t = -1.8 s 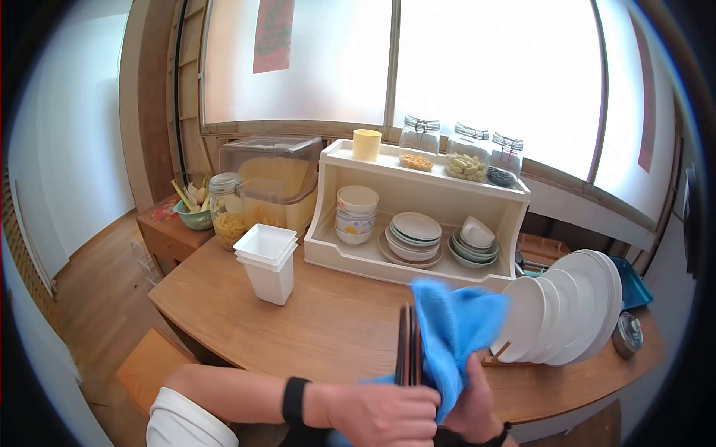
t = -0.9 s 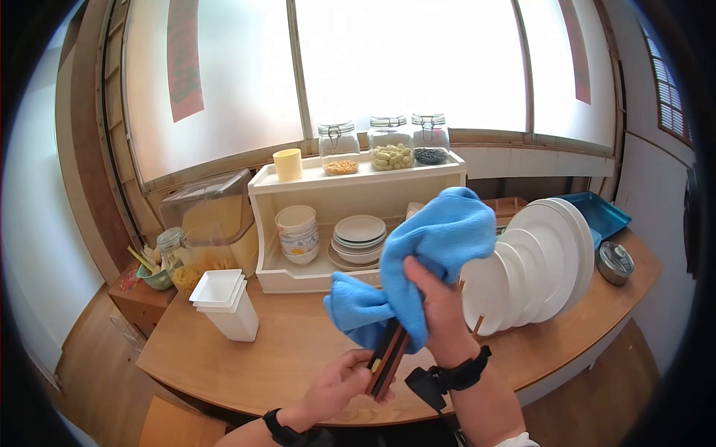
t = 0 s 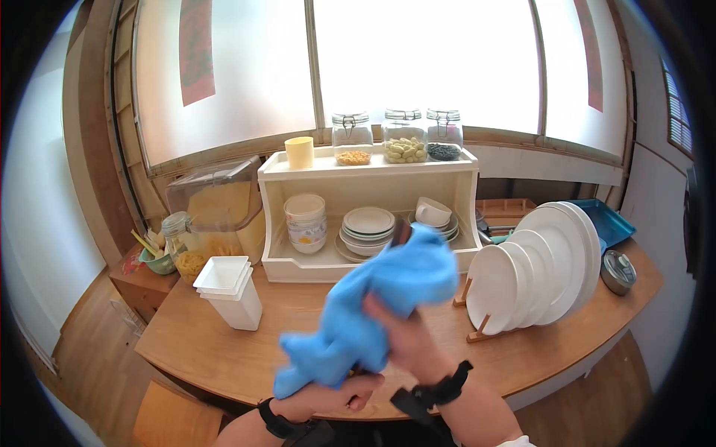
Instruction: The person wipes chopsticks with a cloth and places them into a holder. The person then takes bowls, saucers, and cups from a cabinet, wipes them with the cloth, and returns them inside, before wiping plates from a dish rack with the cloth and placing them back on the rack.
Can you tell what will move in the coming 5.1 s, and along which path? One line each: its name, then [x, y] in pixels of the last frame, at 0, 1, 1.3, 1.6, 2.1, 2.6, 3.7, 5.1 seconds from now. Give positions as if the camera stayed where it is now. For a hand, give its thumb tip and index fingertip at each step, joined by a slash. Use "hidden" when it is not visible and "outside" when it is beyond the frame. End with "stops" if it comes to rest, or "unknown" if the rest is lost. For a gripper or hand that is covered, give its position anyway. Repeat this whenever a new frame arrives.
bundle of dark chopsticks: [375, 307] [390, 341] [397, 342] [394, 348] [314, 328] [245, 303] [195, 261] [212, 258]
blue cloth: [369, 307] [403, 268] [411, 270] [415, 242] [363, 344] [421, 272] [413, 390] [420, 385]
left hand: [384, 380]/[375, 376] [394, 418]/[390, 408] [399, 415]/[391, 416] [393, 434]/[386, 427] [364, 434]/[368, 427] [246, 378]/[234, 372] [157, 236]/[157, 241] [176, 242]/[190, 218]
right hand: [369, 295]/[367, 279] [407, 266]/[392, 256] [404, 276]/[393, 257] [410, 258]/[397, 253] [342, 372]/[357, 335] [410, 288]/[416, 269] [427, 399]/[429, 377] [430, 398]/[432, 375]

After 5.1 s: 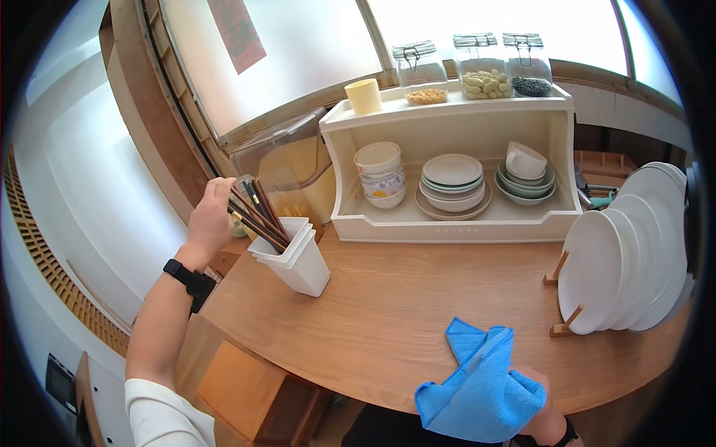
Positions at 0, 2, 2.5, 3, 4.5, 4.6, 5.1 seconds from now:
blue cloth: [479, 389] hidden hidden hidden [501, 317] stops
stack of patterned bowls: [383, 183] hidden hidden hidden [389, 182] [382, 179] [401, 236]
small white bowl with blue pattern: [378, 158] hidden hidden hidden [382, 165] [376, 163] [399, 209]

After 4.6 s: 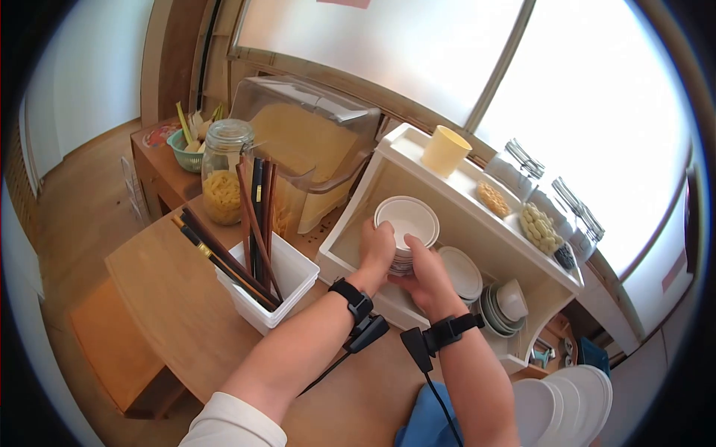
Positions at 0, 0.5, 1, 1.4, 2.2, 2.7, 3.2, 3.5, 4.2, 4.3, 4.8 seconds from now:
blue cloth: [427, 418] [427, 418] [427, 418] [427, 418] [427, 418] [427, 418] [435, 439] outside outside outside outside
stack of patterned bowls: [404, 248] [419, 353] [397, 386] stops
small white bowl with blue pattern: [406, 223] [430, 325] [414, 362] [407, 363] [461, 354] outside outside outside outside outside outside
left hand: [387, 227]/[385, 220] [402, 332]/[402, 313] [386, 356]/[387, 340] [390, 332]/[390, 327] [375, 327]/[374, 316] outside outside outside outside outside outside
right hand: [408, 235]/[406, 236] [433, 350]/[429, 337] [430, 401]/[420, 384] [431, 371]/[446, 351] [496, 350]/[486, 357] outside [436, 440]/[449, 428] outside outside outside outside

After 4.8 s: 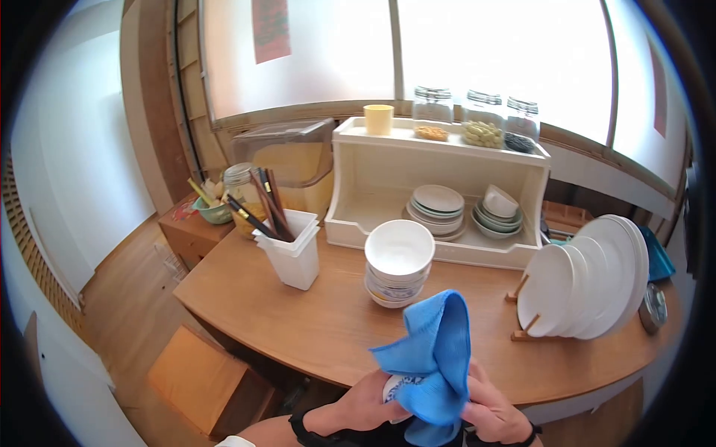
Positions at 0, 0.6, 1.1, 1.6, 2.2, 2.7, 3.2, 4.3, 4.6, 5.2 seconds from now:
blue cloth: [434, 363] [442, 372] [422, 398] [481, 375] [491, 380] [494, 384] [532, 393] [516, 400] [511, 406] [523, 396]
small white bowl with blue pattern: [405, 391] [453, 415] [457, 416] [434, 408] [412, 425] [414, 416] [450, 351] [460, 326] stops
white bowl with red flowers: [399, 249] [399, 249] [399, 249] [399, 249] [399, 249] [399, 249] [399, 249] [399, 249] [401, 251] [437, 294]
left hand: [418, 411]/[425, 364] outside/[448, 399] [441, 436]/[453, 412] [412, 428]/[426, 409] [407, 427]/[419, 410] [403, 424]/[413, 409] [439, 331]/[450, 317] [412, 315]/[417, 289] [380, 240]/[368, 231] [400, 280]/[408, 257]
right hand: [439, 410]/[440, 369] [449, 367]/[452, 347] [421, 385]/[423, 355] [429, 399]/[432, 370] [431, 404]/[442, 382] [427, 413]/[426, 384] [500, 420]/[499, 387] [503, 422]/[508, 399] [477, 425]/[481, 405] [495, 412]/[489, 394]

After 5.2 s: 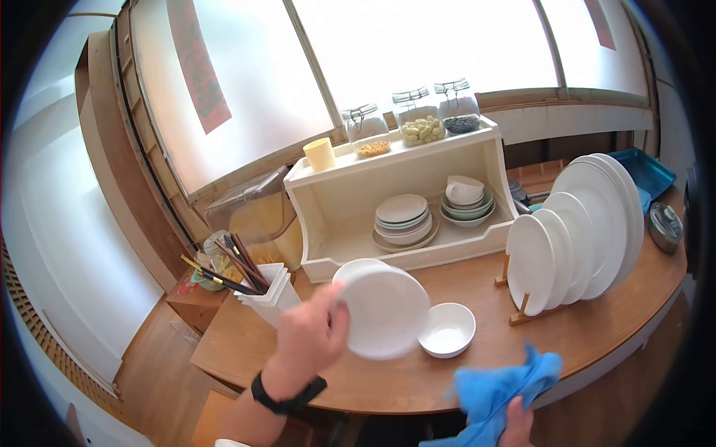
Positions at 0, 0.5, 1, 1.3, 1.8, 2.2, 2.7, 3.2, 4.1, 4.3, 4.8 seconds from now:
blue cloth: [498, 397] [498, 383] [469, 388] [458, 404] [496, 386] [532, 392] [468, 379] [424, 382] hidden hidden hidden
white bowl with red flowers: [381, 312] [429, 419] [397, 422] [410, 417] [428, 426] [421, 431] [398, 412] [383, 421] [394, 427] [413, 428] [416, 434]
left hand: [345, 307]/[347, 285] outside/[424, 418] [405, 432]/[411, 389] outside/[428, 403] outside outside [397, 424]/[391, 385] [387, 415]/[391, 383] outside/[383, 419] outside/[400, 434] outside
right hand: [500, 407]/[495, 388] [438, 431]/[452, 402] [456, 424]/[431, 438] [467, 413]/[449, 419] [471, 392]/[469, 383] [464, 388]/[462, 385] [469, 381]/[497, 340] [418, 431]/[414, 408] unknown

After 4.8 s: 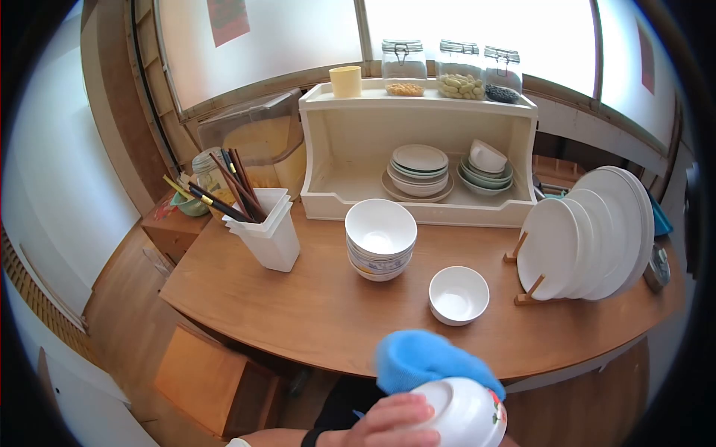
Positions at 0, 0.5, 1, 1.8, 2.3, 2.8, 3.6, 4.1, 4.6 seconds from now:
blue cloth: hidden hidden hidden [434, 401] [436, 399] [440, 401] [461, 354] [410, 390] [409, 391]
white bowl with red flowers: [459, 415] [451, 408] [434, 409] [331, 314] [336, 306] stops
white bowl with dark markings: [380, 228] [380, 228] [380, 228] [380, 228] [380, 228] [381, 228] [453, 390] [477, 423] [468, 422]
left hand: outside outside outside [318, 300]/[326, 288] [328, 292]/[325, 288] [362, 217]/[351, 215] [403, 415]/[442, 395] outside outside

